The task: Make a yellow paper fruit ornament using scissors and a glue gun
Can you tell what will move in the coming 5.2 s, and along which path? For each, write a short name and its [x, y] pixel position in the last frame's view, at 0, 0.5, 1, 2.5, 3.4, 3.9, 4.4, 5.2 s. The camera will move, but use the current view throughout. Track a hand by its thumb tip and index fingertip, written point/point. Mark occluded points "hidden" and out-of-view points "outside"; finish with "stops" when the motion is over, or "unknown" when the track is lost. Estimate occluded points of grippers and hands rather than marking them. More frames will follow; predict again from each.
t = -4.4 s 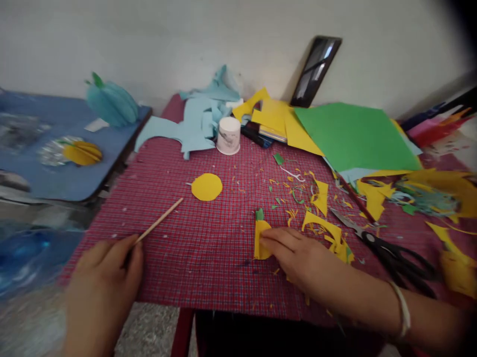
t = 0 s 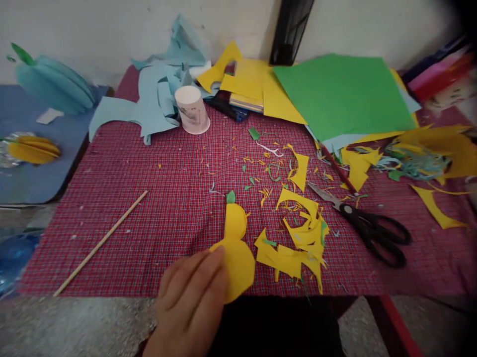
yellow paper circle: [233, 268] [237, 253] [236, 254] [235, 255] [240, 271] [241, 263] stops
yellow glue gun: [355, 233] [284, 222] [278, 215] [279, 222] [278, 250] [283, 224] [277, 216] [293, 251]
left hand: [210, 275]/[222, 270] [224, 264]/[236, 260] [225, 263]/[235, 260] [228, 270]/[237, 262] [231, 291]/[241, 288] [234, 276]/[241, 276] stops

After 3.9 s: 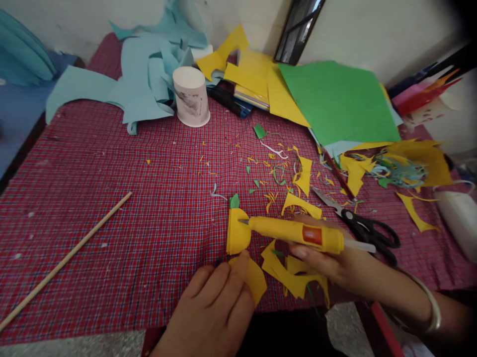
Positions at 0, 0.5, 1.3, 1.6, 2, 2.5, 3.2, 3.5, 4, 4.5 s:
yellow glue gun: [297, 233] [290, 223] [307, 262] [297, 266] [293, 264] [306, 238] [289, 220] [303, 236] [297, 268] [317, 270]
right hand: [287, 245]/[292, 252] [284, 235]/[294, 241] [299, 277]/[302, 274] [291, 285]/[293, 277] [288, 283]/[289, 275] [295, 251]/[304, 256] [281, 229]/[287, 237] [292, 247]/[304, 250] [292, 286]/[294, 278] unknown

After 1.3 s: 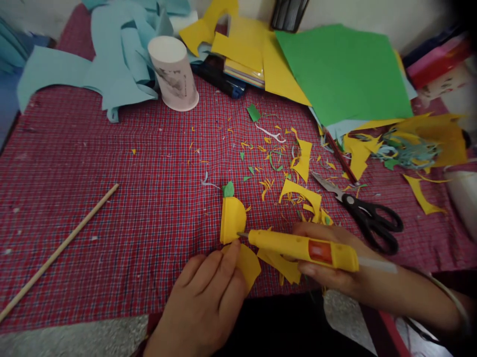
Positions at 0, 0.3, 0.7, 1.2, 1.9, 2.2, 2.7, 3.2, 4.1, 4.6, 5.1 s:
yellow paper circle: [245, 265] [246, 270] [245, 273] [243, 268] [243, 268] [243, 266] [244, 270] [243, 268] [235, 272] [235, 262] [304, 313]
yellow glue gun: [303, 249] [292, 253] [288, 251] [301, 225] [284, 208] [298, 224] [293, 256] [309, 256] [342, 257] [423, 265] outside
left hand: [237, 280]/[242, 277] [235, 285]/[243, 281] [235, 288]/[243, 283] [237, 286]/[243, 283] [235, 285]/[240, 283] [237, 284]/[241, 284] [235, 283]/[243, 283] [235, 287]/[243, 283] [222, 282]/[232, 279] [231, 282]/[220, 254] [293, 321]/[266, 264]
right hand: [293, 264]/[297, 260] [284, 272]/[288, 264] [282, 270]/[284, 262] [290, 239]/[300, 243] [275, 217]/[282, 224] [287, 235]/[300, 237] [286, 273]/[289, 265] unknown

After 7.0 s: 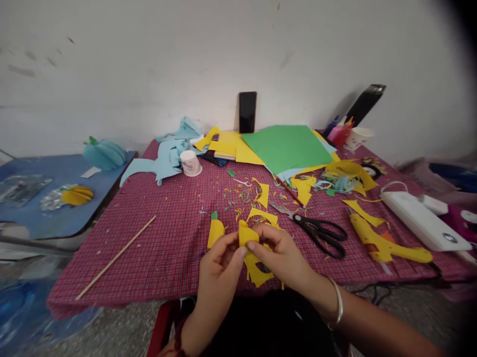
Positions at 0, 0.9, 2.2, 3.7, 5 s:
yellow paper circle: [247, 236] [241, 238] [243, 233] [256, 261] [215, 231]
left hand: [246, 247]/[247, 237] [238, 236]/[236, 238] [237, 238]/[238, 247] [254, 274]/[240, 290] [195, 263]/[199, 260]
right hand: [247, 244]/[254, 250] [242, 241]/[255, 248] [242, 232]/[252, 241] [257, 211]/[261, 220] [222, 226]/[217, 230]

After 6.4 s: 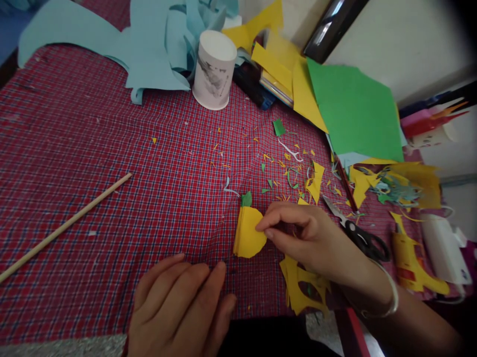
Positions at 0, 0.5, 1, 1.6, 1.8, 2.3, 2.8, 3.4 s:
yellow paper circle: [250, 233] [251, 231] [250, 228] [245, 232] [244, 232] [244, 226] [250, 231] [306, 279]
layered yellow paper fruit with green leaf: [239, 230] [239, 230] [239, 230] [239, 230] [239, 230] [239, 230] [243, 226] [289, 269]
left hand: [220, 285]/[226, 273] [259, 295]/[255, 251] [255, 291]/[250, 247] [256, 291]/[250, 248] [254, 291]/[248, 252] [244, 291]/[248, 270] [246, 232]/[234, 233] [305, 298]/[292, 277]
right hand: [266, 227]/[258, 235] [264, 228]/[257, 236] [263, 227]/[255, 235] [260, 234]/[246, 239] [258, 234]/[243, 238] [255, 255]/[242, 257] [311, 202]/[296, 207] [351, 253]/[336, 231]

